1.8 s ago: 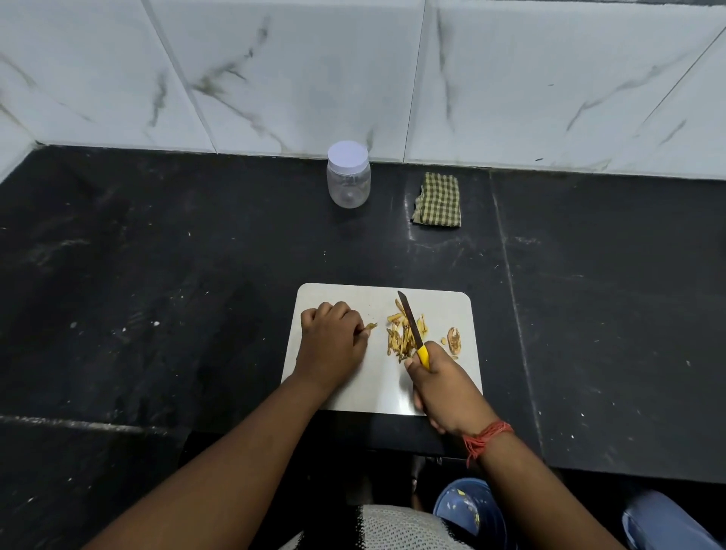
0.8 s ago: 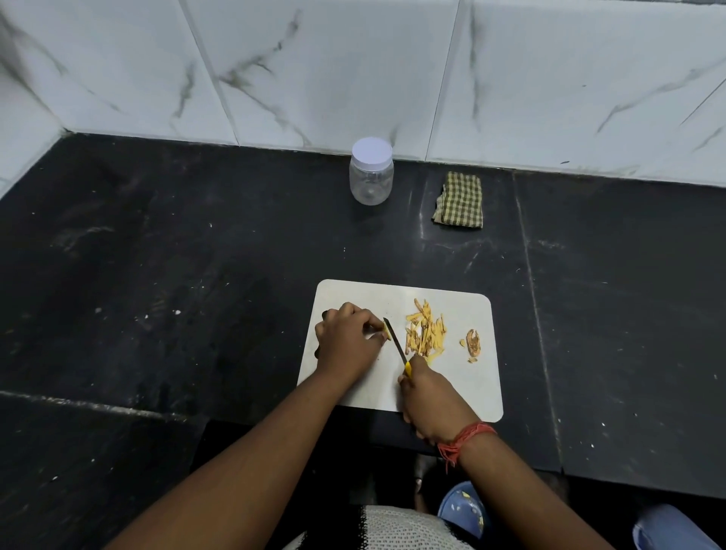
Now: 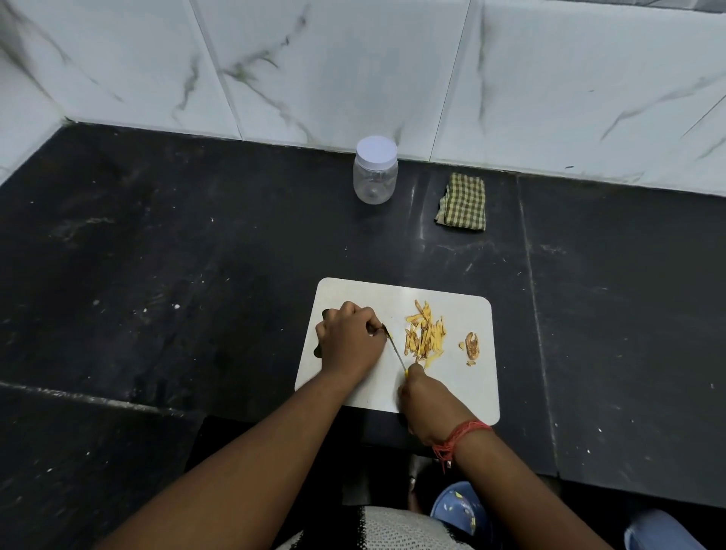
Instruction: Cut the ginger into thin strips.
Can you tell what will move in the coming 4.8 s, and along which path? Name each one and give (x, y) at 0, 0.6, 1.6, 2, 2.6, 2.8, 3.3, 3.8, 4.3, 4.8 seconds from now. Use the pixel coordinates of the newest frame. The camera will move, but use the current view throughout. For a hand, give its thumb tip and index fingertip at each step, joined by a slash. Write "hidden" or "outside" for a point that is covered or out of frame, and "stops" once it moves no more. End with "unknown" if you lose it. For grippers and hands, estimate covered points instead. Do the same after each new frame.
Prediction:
yellow-handled knife: (406, 371) (416, 386) (420, 358) (437, 350) (430, 358) (432, 358) (430, 360) (428, 362) (427, 365) (429, 375)
small ginger piece: (383, 331) (383, 333) (386, 332) (400, 324) (393, 331) (395, 331) (393, 334) (390, 336) (388, 339) (381, 326)
left hand: (376, 326)/(378, 328) (379, 327)/(379, 329) (378, 336)/(374, 339) (394, 323)/(387, 325) (381, 332)/(385, 322) (385, 333)/(385, 328) (383, 329)/(375, 331) (388, 338)/(378, 335) (381, 341)/(380, 334) (378, 325)/(385, 320)
right hand: (416, 394)/(413, 370) (411, 399)/(415, 408) (413, 368)/(414, 372) (427, 356)/(432, 368) (421, 364)/(422, 364) (422, 365)/(422, 365) (420, 367)/(421, 364) (418, 370)/(419, 370) (418, 375)/(422, 382) (419, 383)/(426, 393)

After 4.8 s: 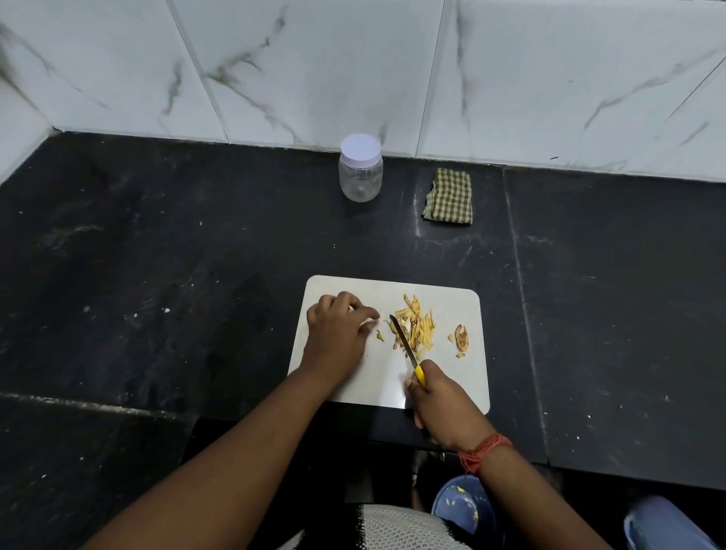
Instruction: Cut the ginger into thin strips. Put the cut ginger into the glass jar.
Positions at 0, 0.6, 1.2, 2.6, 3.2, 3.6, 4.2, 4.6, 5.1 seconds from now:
yellow-handled knife: (417, 369) (408, 378) (405, 377) (437, 364) (512, 341) (516, 352) (513, 362) (508, 341) (508, 341)
left hand: (367, 322)/(374, 316) (374, 334)/(368, 328) (373, 332)/(369, 329) (380, 331)/(384, 328) (392, 333)/(385, 307) (405, 335)/(394, 295) (410, 345)/(398, 299) (396, 329)/(381, 283) (354, 260)/(335, 223)
right hand: (408, 376)/(415, 386) (404, 386)/(411, 391) (414, 397)/(411, 392) (423, 367)/(428, 384) (505, 350)/(510, 356) (510, 368)/(522, 368) (498, 368)/(520, 367) (432, 329)/(457, 292) (384, 250)/(406, 215)

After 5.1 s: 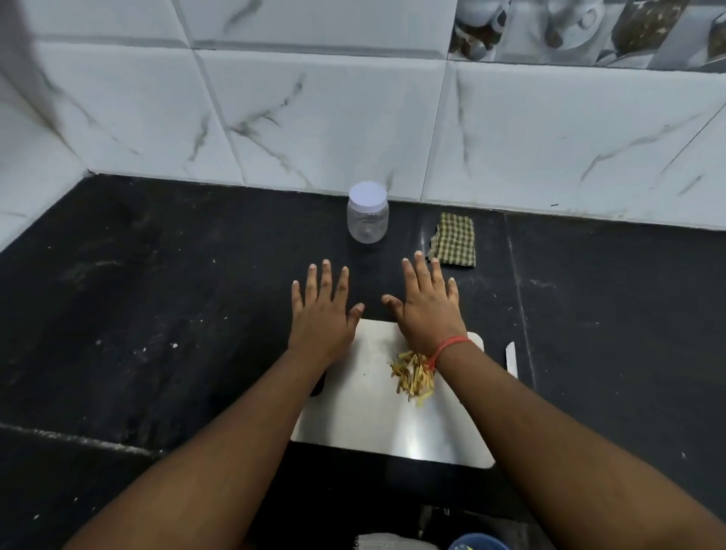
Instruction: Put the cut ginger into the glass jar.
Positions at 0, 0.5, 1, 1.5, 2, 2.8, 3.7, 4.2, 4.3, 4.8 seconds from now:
clear glass jar: (368, 220) (368, 220) (350, 230) (354, 300) (363, 339) (350, 344) (338, 326) (319, 320) stops
pale lavender jar lid: (368, 195) (368, 195) (355, 203) (362, 271) (375, 306) (362, 299) (364, 265) (382, 293) stops
left hand: (359, 301)/(341, 264) (359, 238)/(333, 205) (369, 249)/(334, 213) (376, 319)/(347, 274) (386, 361)/(369, 312) (362, 349)/(367, 312) (343, 338)/(350, 309) (334, 350)/(306, 301) (334, 354)/(307, 303) (338, 350)/(307, 295)
right hand: (388, 292)/(410, 259) (353, 194)/(374, 168) (338, 207)/(357, 179) (342, 270)/(366, 251) (359, 305)/(369, 304) (345, 305)/(341, 286) (370, 285)/(355, 251) (373, 306)/(394, 287) (370, 312)/(393, 287) (430, 300)/(434, 292)

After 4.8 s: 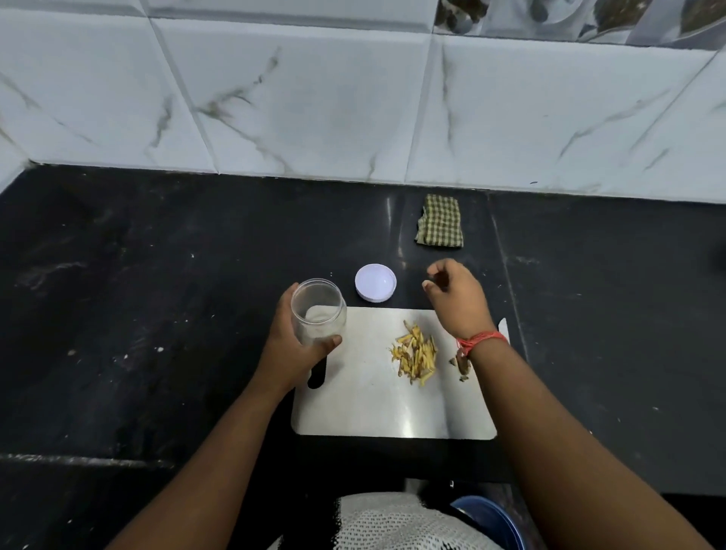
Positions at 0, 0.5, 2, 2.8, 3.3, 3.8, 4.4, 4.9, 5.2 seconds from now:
clear glass jar: (320, 315) (330, 326) (333, 328) (334, 329) (330, 337) (333, 327) stops
bunch of thin ginger strips: (414, 353) (409, 344) (402, 352) (336, 317) (329, 337) stops
left hand: (339, 340)/(302, 286) (351, 349)/(324, 302) (353, 354)/(319, 302) stops
right hand: (427, 283)/(430, 275) (392, 363)/(407, 330) (404, 342)/(395, 343) (331, 303)/(325, 308) (335, 315)/(312, 313) (404, 334)/(403, 315) (400, 361)/(391, 326) (392, 346)/(381, 343) (399, 344)/(391, 346)

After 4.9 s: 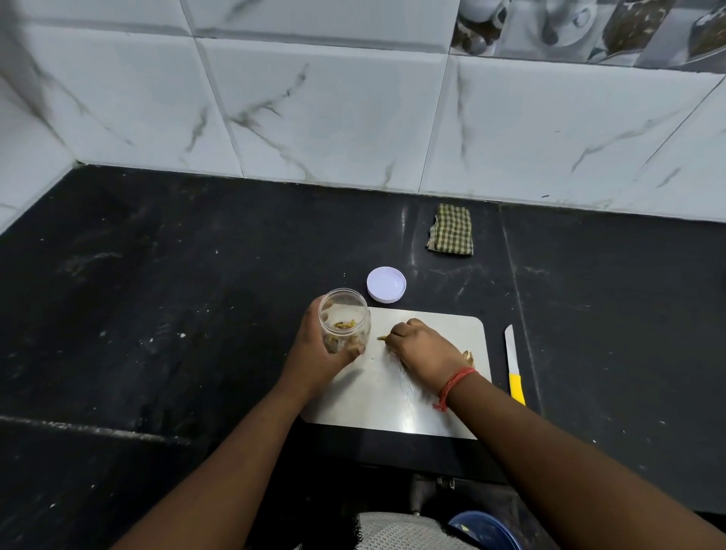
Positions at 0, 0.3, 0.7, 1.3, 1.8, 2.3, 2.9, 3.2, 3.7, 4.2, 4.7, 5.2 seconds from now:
right hand: (399, 344)/(389, 341) (406, 343)/(399, 344) (388, 282)/(386, 277) (347, 301)/(330, 304) (361, 282)/(354, 281) (428, 369)/(422, 356) (401, 353)/(387, 348) (401, 349)/(387, 344) (399, 311)/(397, 307) (357, 296)/(332, 294) (413, 342)/(389, 330) (426, 366)/(398, 364)

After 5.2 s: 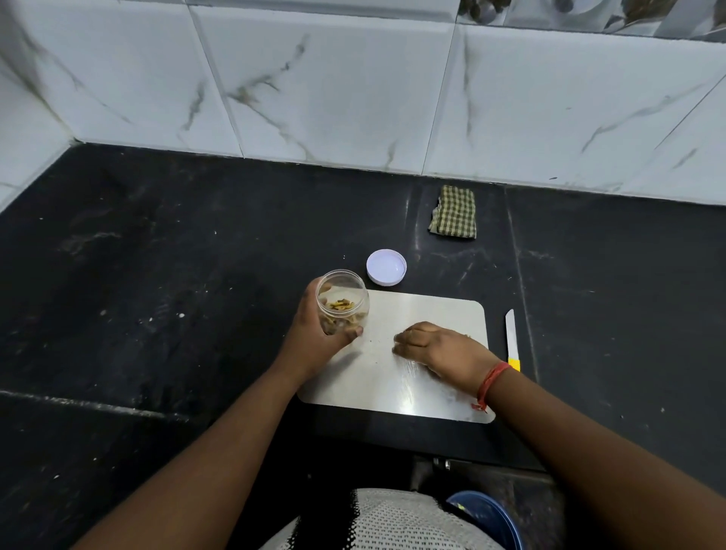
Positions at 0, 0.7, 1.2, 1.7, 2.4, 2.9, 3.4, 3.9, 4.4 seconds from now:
right hand: (424, 349)/(396, 346) (389, 295)/(388, 291) (349, 283)/(337, 284) (411, 349)/(406, 348) (401, 362)/(391, 357) (382, 277)/(376, 274) (355, 279)/(348, 276) (380, 276)/(388, 248) (370, 277)/(383, 240)

